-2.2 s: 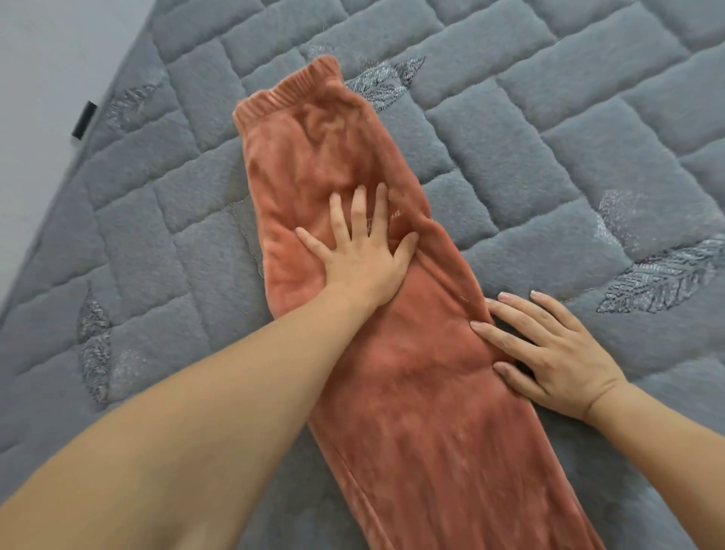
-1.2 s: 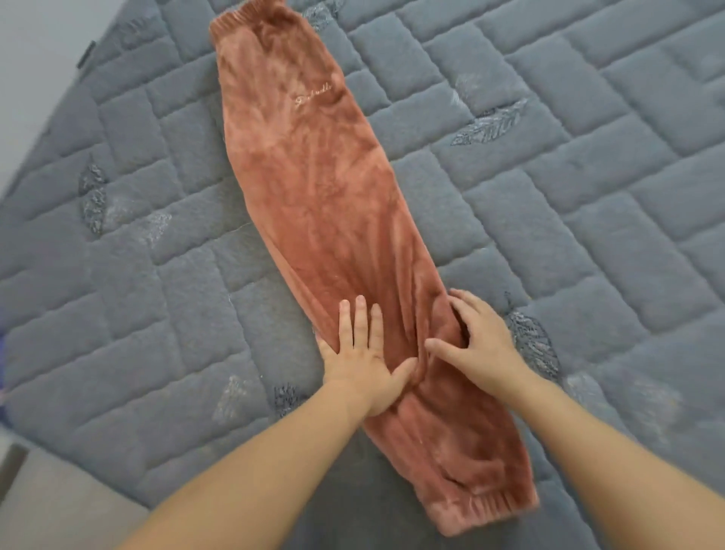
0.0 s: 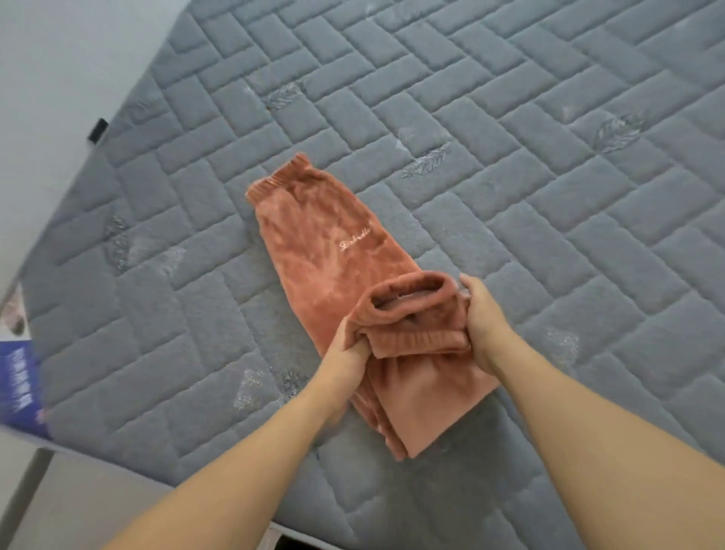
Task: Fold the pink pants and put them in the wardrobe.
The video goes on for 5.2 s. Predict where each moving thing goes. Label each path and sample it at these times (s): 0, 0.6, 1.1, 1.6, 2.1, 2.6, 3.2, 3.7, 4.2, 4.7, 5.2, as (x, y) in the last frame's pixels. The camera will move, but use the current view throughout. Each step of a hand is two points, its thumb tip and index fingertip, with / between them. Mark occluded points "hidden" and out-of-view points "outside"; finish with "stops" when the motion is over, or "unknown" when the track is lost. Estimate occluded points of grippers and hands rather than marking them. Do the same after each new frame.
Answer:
pink velvet pants: (368, 306) (345, 265) (350, 272) (379, 319) (339, 325) outside hidden hidden hidden hidden hidden
left hand: (383, 328)/(382, 307) (327, 278)/(325, 254) (354, 365)/(364, 337) (318, 295)/(323, 300) (273, 292)/(281, 291) outside unknown
right hand: (455, 279)/(427, 302) (392, 260)/(417, 243) (413, 309)/(423, 312) (398, 247)/(414, 271) (309, 277)/(323, 281) outside unknown

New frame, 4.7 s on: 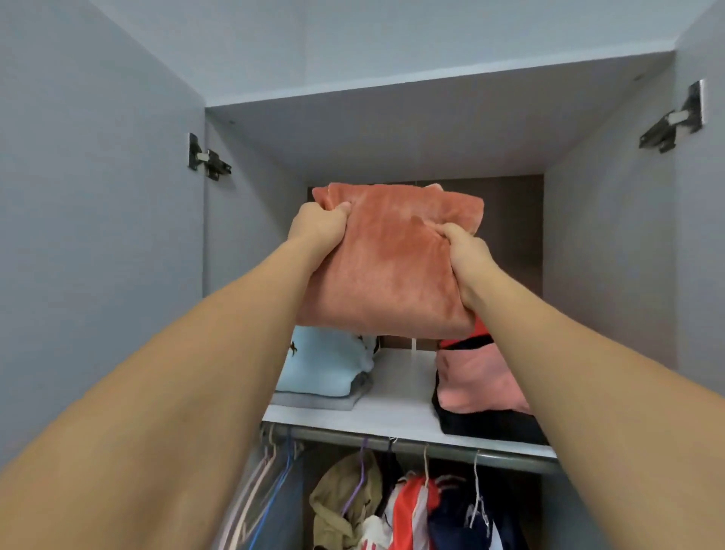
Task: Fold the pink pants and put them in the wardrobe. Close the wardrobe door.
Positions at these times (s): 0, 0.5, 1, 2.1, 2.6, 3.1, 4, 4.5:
pink velvet pants: (391, 261) (345, 255) (337, 298) (305, 297) stops
plain white wardrobe door: (96, 249) (96, 249) (96, 249) (96, 249) (96, 249) (157, 384) (284, 360) (290, 348)
left hand: (347, 200)/(333, 215) (331, 213)/(318, 218) (324, 283)/(316, 289) (268, 266)/(256, 257) outside outside (363, 336)/(281, 278) (410, 334)/(334, 284)
right hand: (432, 222)/(431, 235) (380, 230)/(383, 236) (367, 287)/(367, 292) (318, 264)/(327, 249) (61, 197)/(51, 151) outside (340, 232)/(335, 201) (392, 246)/(381, 214)

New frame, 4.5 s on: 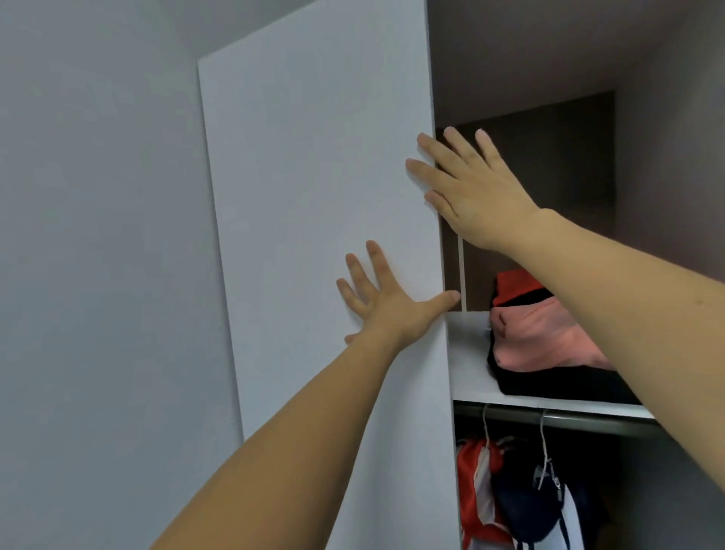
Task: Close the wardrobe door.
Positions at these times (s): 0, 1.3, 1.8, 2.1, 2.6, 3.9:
plain white wardrobe door: (334, 318) (333, 448) stops
white wardrobe door with black handle: hidden hidden hidden hidden outside (640, 328)

